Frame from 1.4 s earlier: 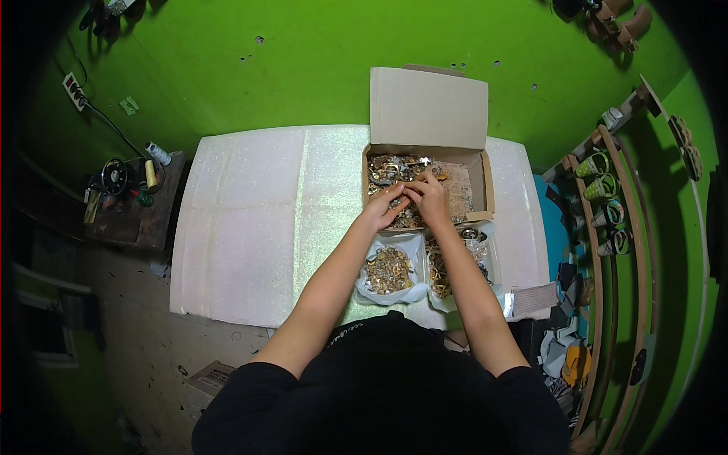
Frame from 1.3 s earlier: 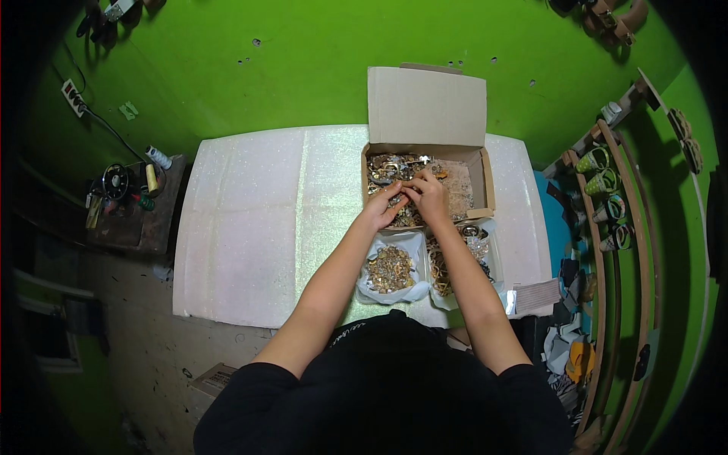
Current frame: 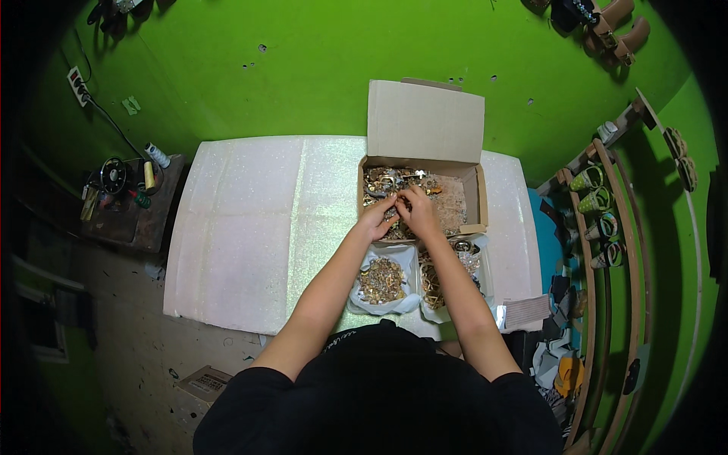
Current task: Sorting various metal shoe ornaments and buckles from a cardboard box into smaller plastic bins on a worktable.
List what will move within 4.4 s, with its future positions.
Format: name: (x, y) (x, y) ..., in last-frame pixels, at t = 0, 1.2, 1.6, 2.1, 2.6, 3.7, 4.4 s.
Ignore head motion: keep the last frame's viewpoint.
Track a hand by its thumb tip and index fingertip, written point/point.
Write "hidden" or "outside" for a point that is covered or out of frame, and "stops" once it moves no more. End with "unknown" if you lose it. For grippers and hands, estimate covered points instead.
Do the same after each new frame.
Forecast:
left hand: (391, 195)/(398, 197) (370, 188)/(397, 192) (385, 190)/(391, 192) (389, 191)/(396, 194) (389, 194)/(396, 195) (389, 195)/(395, 194) (395, 197)/(398, 197)
right hand: (401, 202)/(403, 195) (386, 214)/(385, 206) (399, 198)/(400, 191) (402, 197)/(404, 193) (397, 222)/(397, 219) (401, 195)/(400, 193) (404, 200)/(406, 194)

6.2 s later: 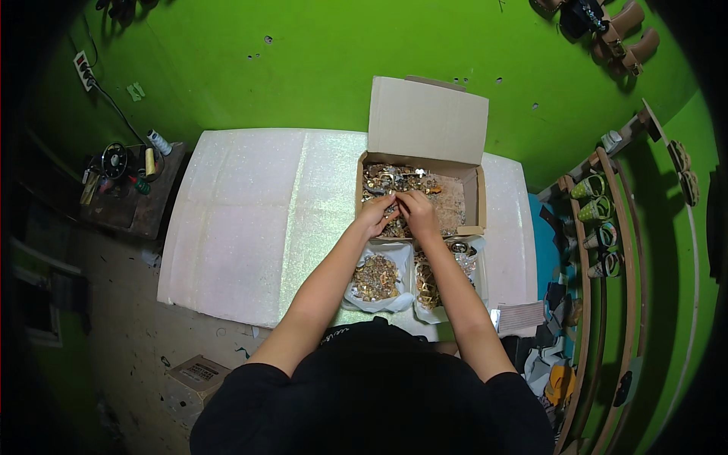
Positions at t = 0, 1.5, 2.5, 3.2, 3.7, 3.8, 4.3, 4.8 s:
left hand: (392, 194)/(398, 196) (385, 182)/(398, 186) (380, 182)/(397, 188) (380, 183)/(396, 189) (378, 183)/(396, 188) (376, 181)/(399, 187) (374, 180)/(392, 187) (380, 181)/(392, 187)
right hand: (401, 202)/(401, 193) (400, 246)/(400, 239) (403, 245)/(400, 241) (401, 248)/(398, 241) (398, 241)/(392, 239) (401, 227)/(399, 222) (387, 197)/(386, 192) (387, 197)/(387, 191)

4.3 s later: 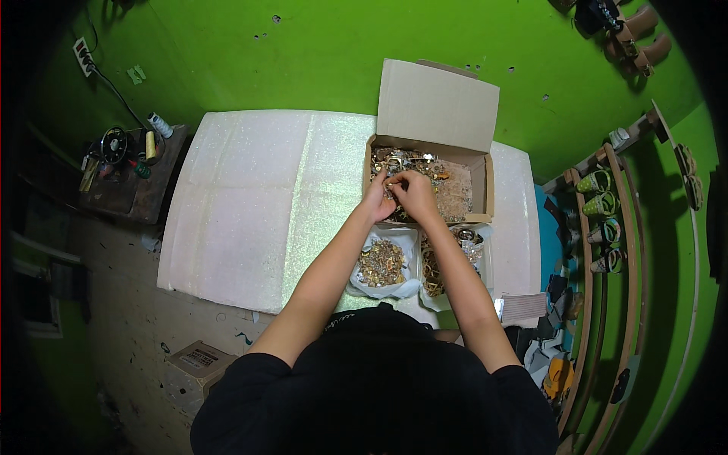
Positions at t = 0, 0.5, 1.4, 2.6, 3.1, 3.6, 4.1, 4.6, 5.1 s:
left hand: (382, 167)/(400, 175) (388, 169)/(400, 175) (390, 171)/(401, 175) (389, 170)/(407, 175) (387, 170)/(396, 176) (386, 171)/(397, 176) (397, 171)/(404, 172) stops
right hand: (396, 185)/(394, 180) (395, 185)/(396, 179) (409, 170)/(407, 169) (403, 197)/(405, 188) (394, 190)/(395, 183) (403, 174)/(397, 177) (407, 174)/(409, 176) stops

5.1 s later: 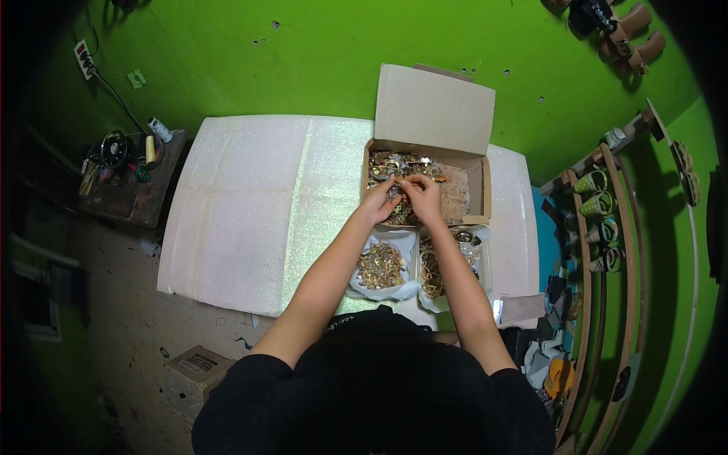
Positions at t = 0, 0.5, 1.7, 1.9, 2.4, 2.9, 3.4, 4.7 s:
right hand: (404, 182)/(405, 181) (401, 221)/(400, 219) (404, 188)/(403, 179) (400, 191)/(401, 181) (402, 191)/(402, 190) (404, 223)/(402, 216) (400, 193)/(398, 186) (414, 196)/(408, 195)

